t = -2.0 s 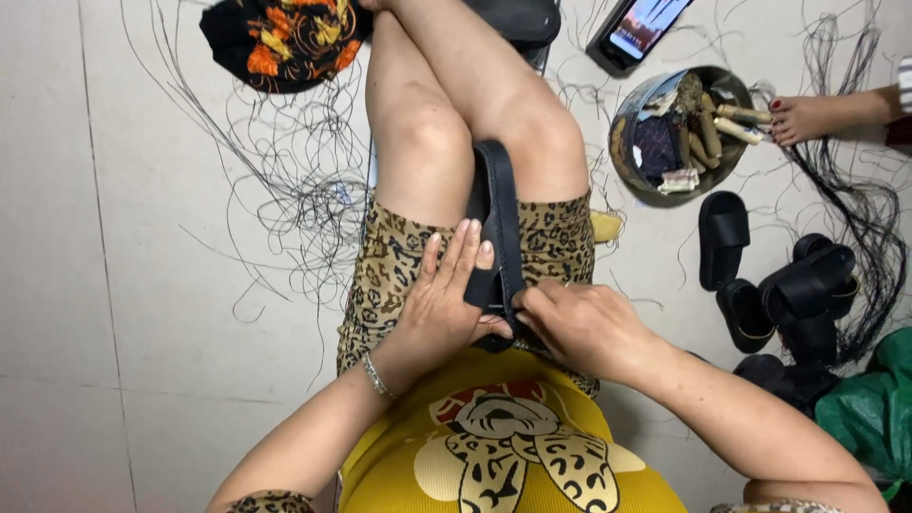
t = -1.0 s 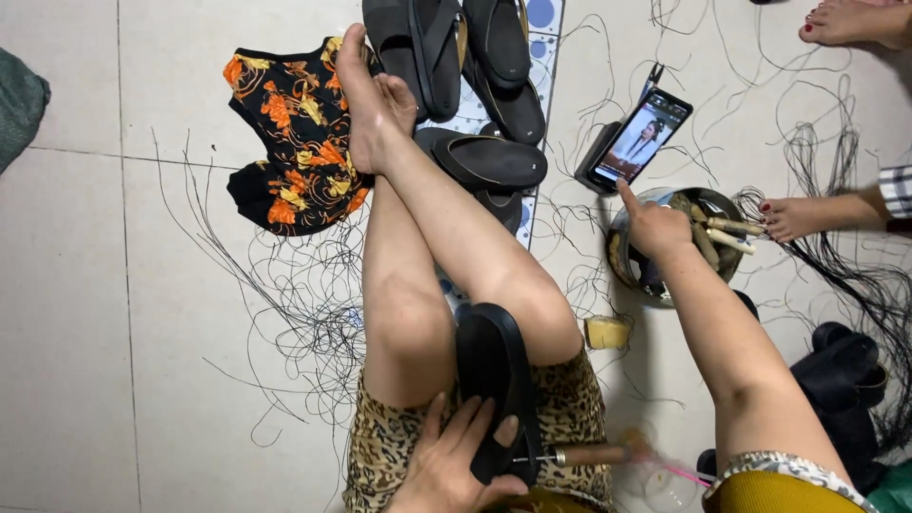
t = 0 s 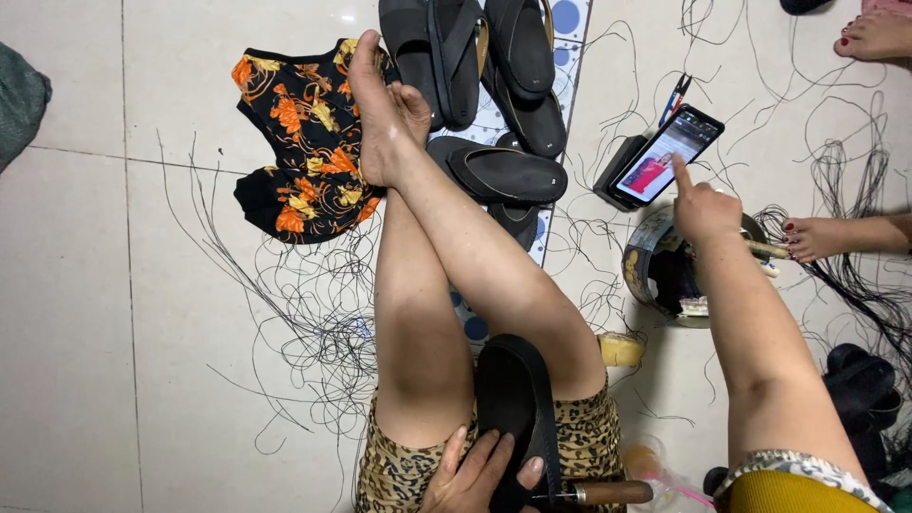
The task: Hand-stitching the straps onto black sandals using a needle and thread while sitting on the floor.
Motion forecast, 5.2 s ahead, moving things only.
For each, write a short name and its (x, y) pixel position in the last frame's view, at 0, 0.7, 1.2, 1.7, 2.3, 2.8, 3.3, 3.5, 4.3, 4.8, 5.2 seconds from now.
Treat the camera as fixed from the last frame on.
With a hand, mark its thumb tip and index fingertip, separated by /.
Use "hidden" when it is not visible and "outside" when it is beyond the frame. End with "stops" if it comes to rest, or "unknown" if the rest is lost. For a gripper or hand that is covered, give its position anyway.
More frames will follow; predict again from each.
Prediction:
black flip-flop sandal: (516, 423) (521, 419) (520, 422) (521, 420) (520, 419) (521, 417) (536, 466) (519, 454) (504, 448) (503, 475) (507, 446)
wooden-handled stitching awl: (604, 493) (604, 493) (604, 493) (604, 493) (604, 493) (604, 493) (604, 493) (569, 469) (544, 465) (584, 472) (599, 445)
left hand: (534, 497)/(508, 444) (535, 466)/(530, 448) (532, 472)/(509, 444) (535, 465)/(522, 447) (535, 462)/(508, 446) (538, 494)/(511, 440) (546, 508)/(524, 472) (536, 489)/(513, 495) (508, 464)/(512, 457) (522, 494)/(514, 507) (532, 460)/(521, 472)
right hand: (685, 201)/(677, 153) (666, 212)/(648, 173) (666, 216)/(659, 168) (681, 209)/(671, 166) (655, 227)/(643, 187) (619, 241)/(622, 200) (612, 373)/(607, 342) (564, 465)/(562, 444) (553, 462)/(547, 434) (607, 473)/(578, 444) (612, 423)/(598, 424)

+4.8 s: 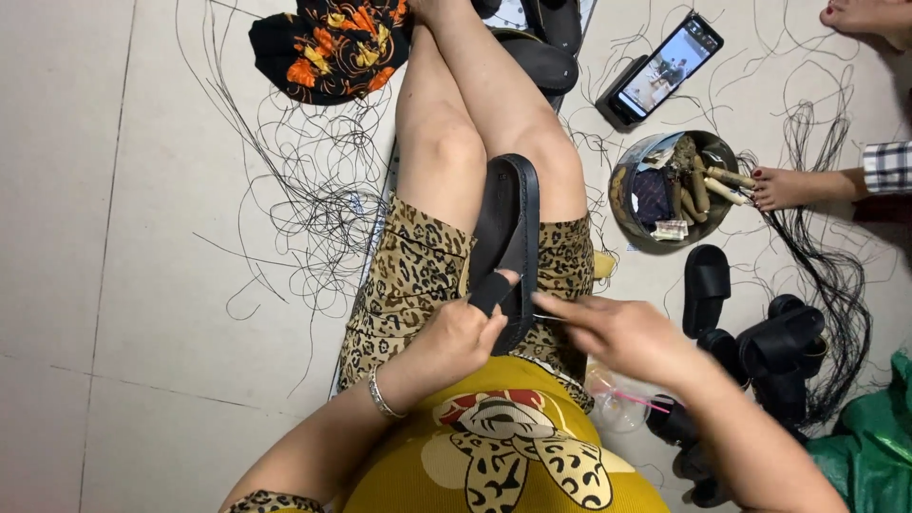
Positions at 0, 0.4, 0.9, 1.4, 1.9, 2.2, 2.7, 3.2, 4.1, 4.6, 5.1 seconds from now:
black flip-flop sandal: (507, 249) (509, 244) (512, 240) (508, 239) (526, 231) (522, 221) (522, 221) (522, 221) (515, 234) (510, 234) (518, 237)
wooden-handled stitching awl: (561, 319) (571, 322) hidden hidden hidden hidden hidden hidden (551, 303) (537, 301) (555, 306)
black stitching thread: hidden (552, 303) (566, 293) (554, 317) (519, 289) (443, 339) (385, 216) (440, 252) (514, 300) (514, 287) (521, 278)
left hand: (508, 314)/(495, 337) (518, 297)/(503, 318) (510, 297)/(509, 259) (497, 271)/(498, 256) (494, 302)/(503, 281) (420, 348)/(387, 364) (333, 135)/(368, 160) (542, 308)/(524, 298) (519, 323)/(516, 240) (520, 317)/(500, 307) (513, 306)/(507, 301)
right hand: (580, 326)/(557, 305) (584, 308)/(570, 311) (570, 303)/(562, 306) (547, 325)/(550, 351) (558, 290)/(556, 283) (831, 304)/(844, 295) (558, 318)/(551, 332) (575, 290)/(564, 294) (569, 321)/(544, 302) (540, 310)/(542, 296) (545, 308)/(542, 281)

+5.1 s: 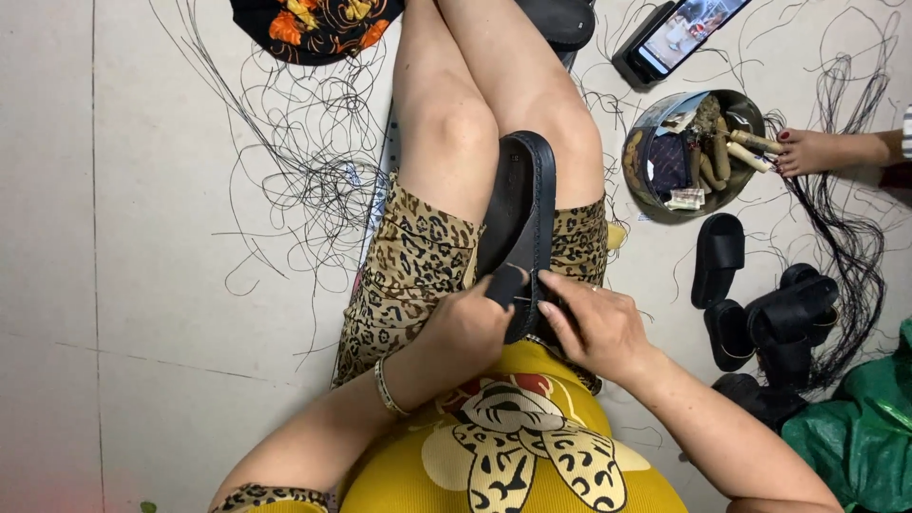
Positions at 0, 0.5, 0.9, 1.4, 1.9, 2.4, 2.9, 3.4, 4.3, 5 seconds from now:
wooden-handled stitching awl: (558, 306) (575, 310) (605, 332) hidden hidden hidden (571, 293) (573, 299) (533, 297) (579, 301)
black stitching thread: (522, 274) (584, 290) (558, 304) (469, 317) (397, 252) (423, 248) (469, 292) (517, 294) (520, 289) (582, 280)
left hand: (514, 305)/(507, 298) (532, 304)/(508, 310) (497, 277)/(495, 272) (441, 333)/(421, 345) (331, 192)/(384, 184) (421, 189)/(406, 197) (201, 239)/(191, 259) (529, 319)/(520, 229) (518, 305)/(518, 305) (538, 297)/(505, 328)
right hand: (548, 307)/(544, 280) (588, 304)/(574, 310) (579, 333)/(579, 352) (777, 244)/(785, 235) (548, 326)/(534, 309) (591, 249)/(579, 287) (583, 309)/(558, 274) (581, 314)/(550, 292) (545, 301)/(540, 274) (591, 293)/(575, 302)

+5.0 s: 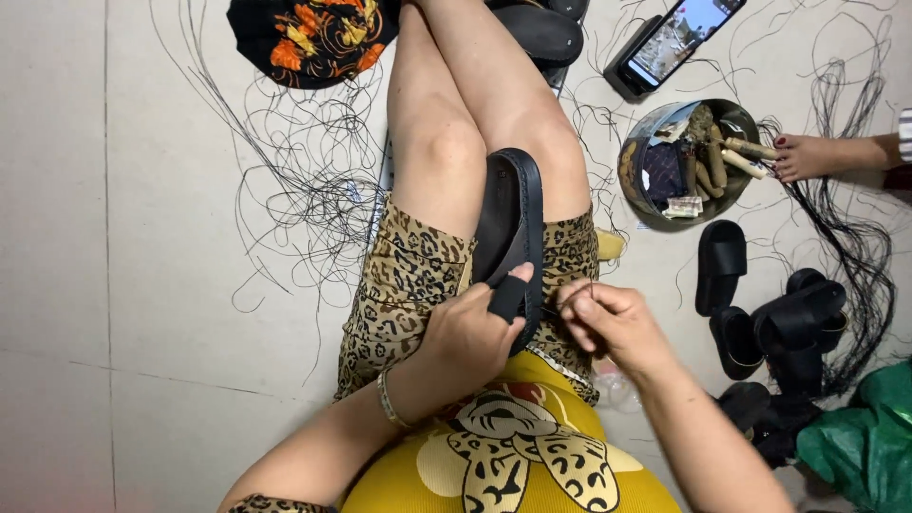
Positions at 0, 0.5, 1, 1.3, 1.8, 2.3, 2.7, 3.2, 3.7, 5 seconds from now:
wooden-handled stitching awl: (576, 311) hidden hidden hidden hidden (570, 306) (568, 305) (534, 303) (530, 303) (618, 299)
black stitching thread: (579, 289) (509, 316) (462, 320) (335, 226) (439, 284) (483, 308) (510, 306) (515, 295) (513, 299) (561, 292)
left hand: (530, 308)/(500, 339) (498, 317)/(491, 293) (424, 340)/(437, 332) (270, 185)/(312, 194) (461, 272)/(465, 241) (234, 263)/(214, 270) (530, 336)/(512, 246) (515, 328)/(502, 321) (510, 301)/(507, 301) (522, 312)/(515, 259)
right hand: (587, 302)/(572, 311) (533, 328)/(519, 322) (797, 261)/(817, 239) (552, 337)/(546, 337) (580, 293)/(572, 317) (577, 322)/(554, 296) (574, 321)/(544, 302) (538, 312)/(545, 301) (539, 307)/(538, 290) (601, 321)/(585, 282)

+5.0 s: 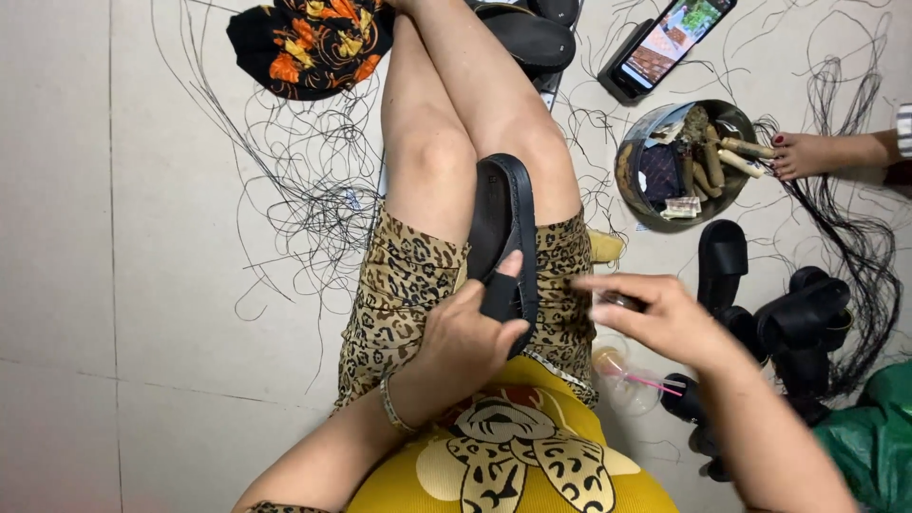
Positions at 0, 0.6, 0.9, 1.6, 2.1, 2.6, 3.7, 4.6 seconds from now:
wooden-handled stitching awl: (616, 299) (583, 319) (578, 318) (567, 315) hidden hidden hidden (560, 299)
black stitching thread: (559, 292) (554, 305) (574, 299) (540, 310) (548, 322) (470, 328) hidden (493, 297)
left hand: (519, 312)/(511, 259) (506, 293)/(497, 259) (495, 285)/(495, 258) (498, 286)/(494, 256) (493, 288)/(485, 249) (452, 324)/(445, 323) (524, 305)/(509, 280) (498, 274)/(479, 271)
right hand: (599, 321)/(583, 282) (564, 319)/(557, 310) (566, 295)/(560, 312) (548, 313)/(546, 309) (543, 337)/(541, 349) (770, 228)/(765, 228) (569, 299)/(561, 309) (569, 312)/(540, 298)

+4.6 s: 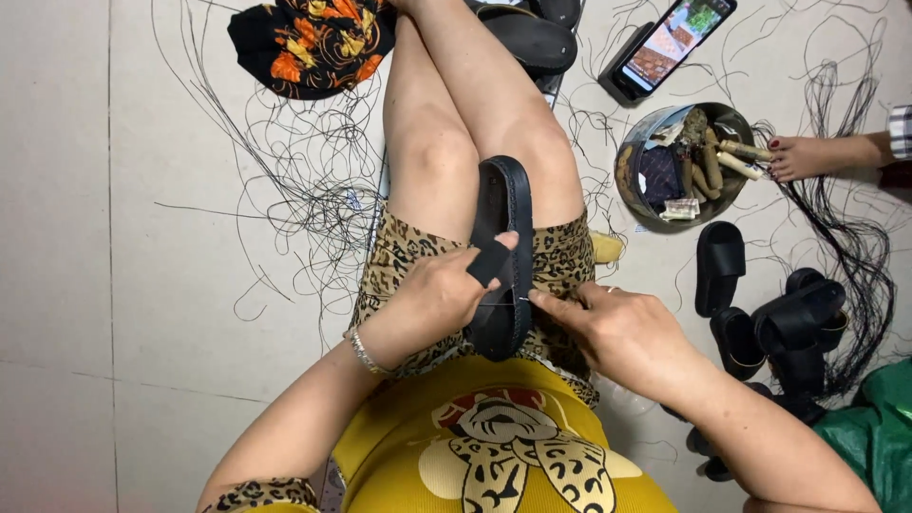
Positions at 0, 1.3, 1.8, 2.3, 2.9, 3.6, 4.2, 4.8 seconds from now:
wooden-handled stitching awl: (561, 305) (535, 300) (544, 300) hidden hidden hidden (605, 292) (561, 306)
black stitching thread: (496, 304) (519, 303) (521, 291) (569, 285) (488, 260) (357, 220) (434, 267) (501, 309)
left hand: (500, 280)/(481, 278) (515, 321)/(519, 313) (520, 313)/(515, 306) (522, 296)/(511, 304) (468, 301)/(475, 270) (296, 156)/(332, 169) (450, 332)/(451, 308) (494, 291)/(461, 305)
right hand: (570, 318)/(541, 303) (541, 306)/(550, 297) (563, 309)/(547, 288) (578, 286)/(568, 307) (611, 256)/(609, 249) (559, 327)/(549, 337) (567, 316)/(565, 284) (568, 320)/(537, 302)

